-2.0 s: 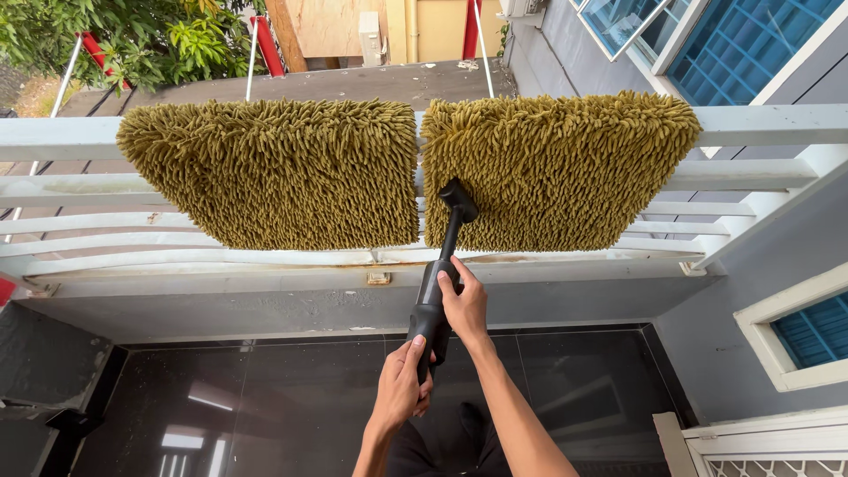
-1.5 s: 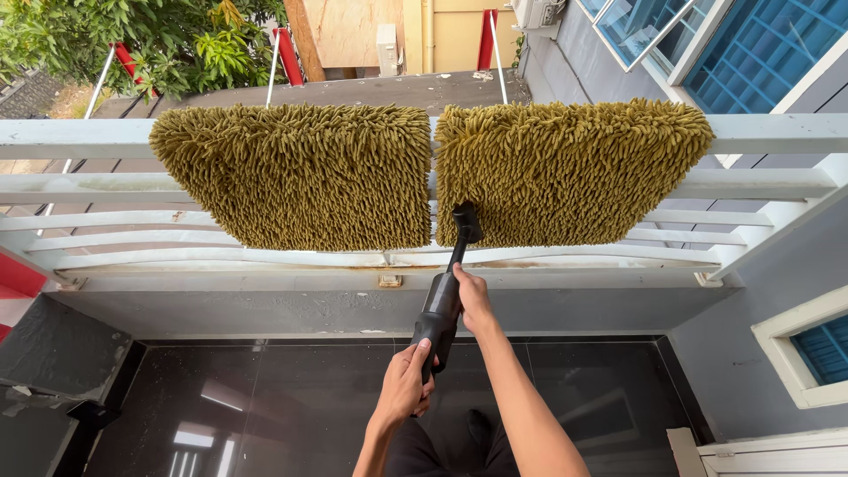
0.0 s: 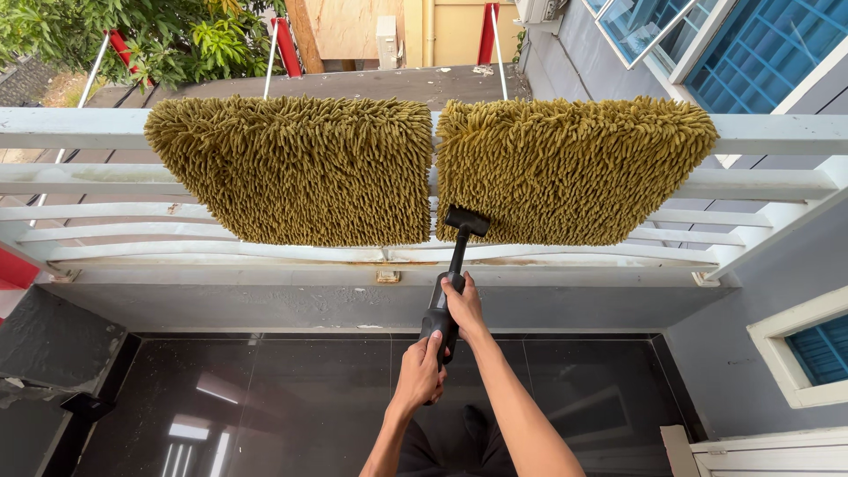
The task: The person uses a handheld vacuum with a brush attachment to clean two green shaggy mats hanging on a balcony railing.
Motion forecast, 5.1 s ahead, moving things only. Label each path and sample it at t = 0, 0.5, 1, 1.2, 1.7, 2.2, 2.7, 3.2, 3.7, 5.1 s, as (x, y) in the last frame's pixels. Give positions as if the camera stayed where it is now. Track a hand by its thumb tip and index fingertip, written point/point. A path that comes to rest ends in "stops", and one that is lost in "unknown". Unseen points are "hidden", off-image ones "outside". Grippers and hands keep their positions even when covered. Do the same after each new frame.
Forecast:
black handheld vacuum with brush attachment: (448, 291) (454, 292) (452, 298) (462, 294) (527, 301) (594, 281) (579, 267) (582, 279) (559, 268) (514, 270)
left hand: (435, 330)/(445, 356) (446, 332)/(455, 359) (445, 326)/(455, 353) (456, 334)/(460, 364) (526, 335)/(515, 362) (599, 315)/(579, 328) (583, 303)/(566, 316) (586, 313)/(565, 323) (564, 301)/(544, 312) (511, 307)/(492, 319)
right hand: (445, 281)/(466, 274) (453, 278)/(469, 271) (449, 283)/(468, 277) (464, 283)/(477, 275) (524, 298)/(534, 293) (591, 298)/(601, 294) (574, 282)/(568, 272) (587, 280)/(583, 275) (565, 265)/(564, 261) (506, 282)/(523, 268)

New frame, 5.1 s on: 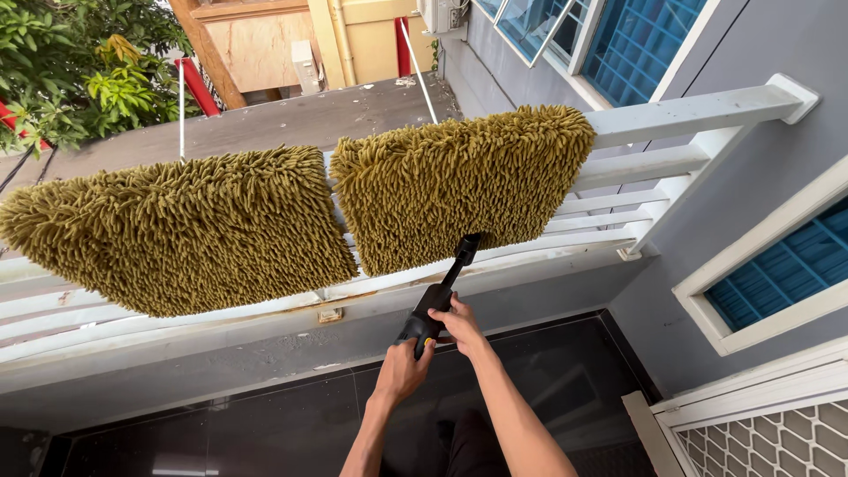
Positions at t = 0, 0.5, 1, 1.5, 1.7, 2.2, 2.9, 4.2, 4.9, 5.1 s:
black handheld vacuum with brush attachment: (435, 299) (483, 294) (449, 294) (470, 294) (460, 292) (407, 309) (419, 302) (361, 337) (359, 329) (343, 337)
left hand: (432, 342)/(418, 357) (478, 325)/(459, 341) (446, 330)/(429, 348) (459, 329)/(442, 345) (455, 328)/(438, 344) (404, 354)/(386, 373) (413, 341)/(399, 362) (358, 383)/(355, 409) (350, 373)/(347, 402) (335, 382)/(331, 409)
right hand: (431, 312)/(448, 292) (497, 286)/(495, 291) (456, 287)/(455, 289) (473, 297)/(500, 291) (464, 297)/(482, 285) (410, 312)/(423, 296) (422, 302)/(440, 289) (366, 339)/(382, 319) (368, 324)/(386, 307) (352, 335)/(370, 319)

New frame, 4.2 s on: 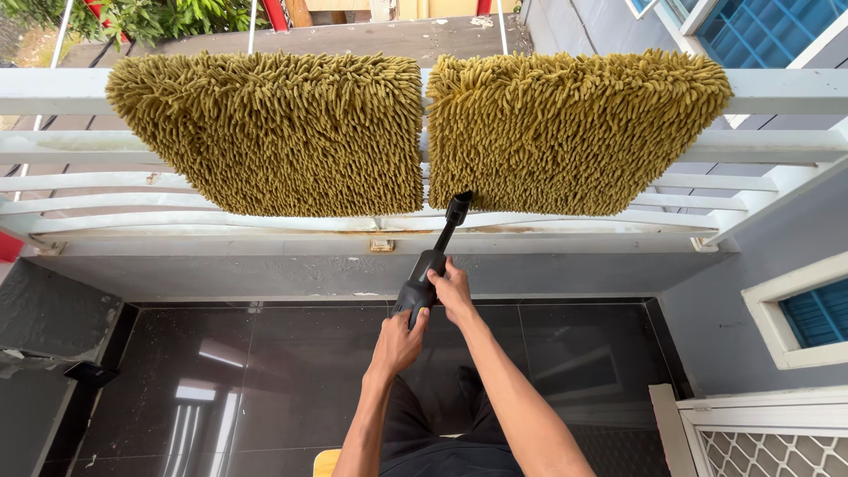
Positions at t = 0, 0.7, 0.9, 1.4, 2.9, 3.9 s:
black handheld vacuum with brush attachment: (428, 268) (429, 258) (412, 264) (438, 281) (427, 293) (588, 252)
left hand: (425, 308)/(417, 332) (420, 297)/(412, 323) (405, 302)/(396, 327) (424, 317)/(408, 343) (420, 329)/(414, 355) (590, 275)/(575, 296)
right hand: (429, 271)/(445, 256) (435, 257)/(453, 245) (418, 265)/(435, 253) (444, 280)/(463, 272) (436, 286)/(432, 286) (586, 257)/(597, 255)

